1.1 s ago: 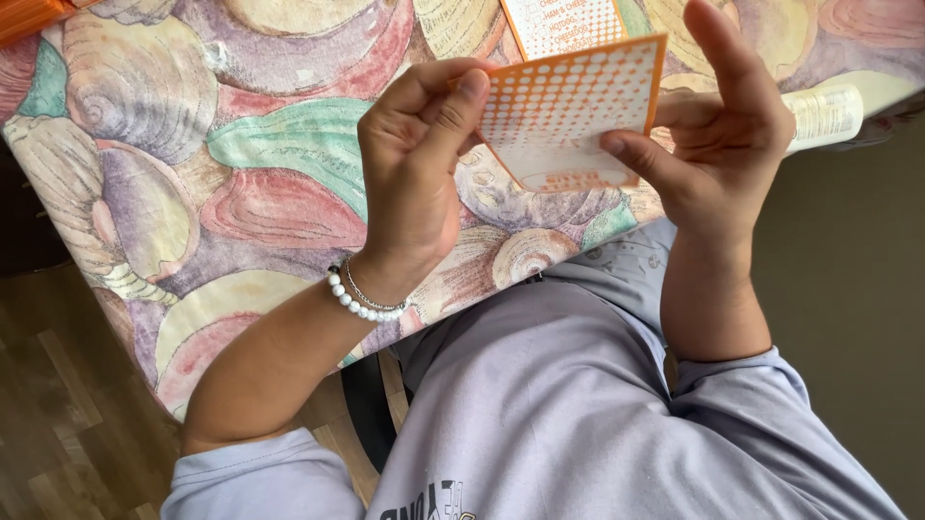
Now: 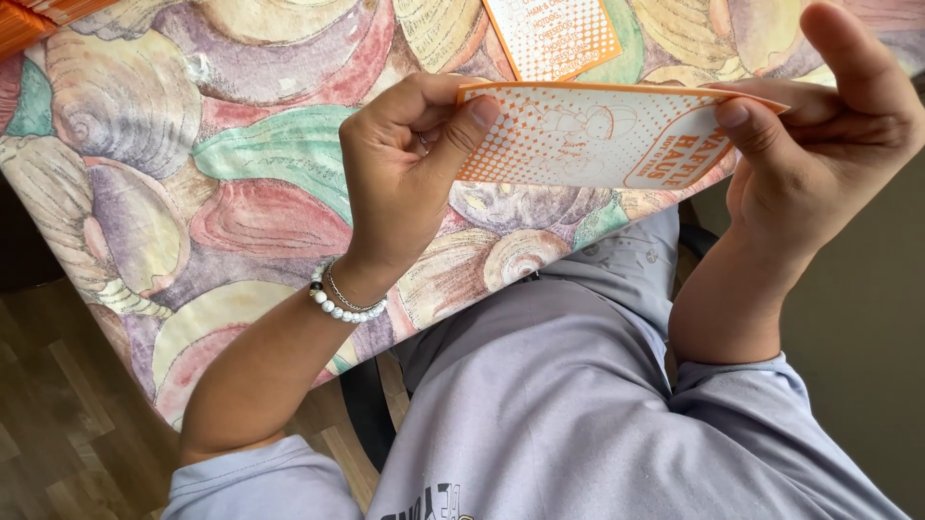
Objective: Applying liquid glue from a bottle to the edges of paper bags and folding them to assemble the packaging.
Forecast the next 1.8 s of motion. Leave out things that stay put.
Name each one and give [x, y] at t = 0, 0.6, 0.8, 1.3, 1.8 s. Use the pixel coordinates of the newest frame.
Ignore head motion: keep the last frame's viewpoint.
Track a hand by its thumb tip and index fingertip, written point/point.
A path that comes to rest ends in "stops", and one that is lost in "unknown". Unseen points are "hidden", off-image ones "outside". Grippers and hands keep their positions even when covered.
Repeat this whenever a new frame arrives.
orange and white Waffle Haus paper bag: [600, 136] [591, 155] [587, 148] [586, 186] [560, 194]
left hand: [489, 105]/[483, 107] [486, 133]/[482, 147] [488, 137]/[485, 149] [505, 197]/[506, 136] [529, 264]/[529, 191]
right hand: [729, 110]/[833, 16] [677, 78]/[706, 33] [668, 86]/[695, 43] [624, 109]/[633, 99] [551, 177]/[536, 164]

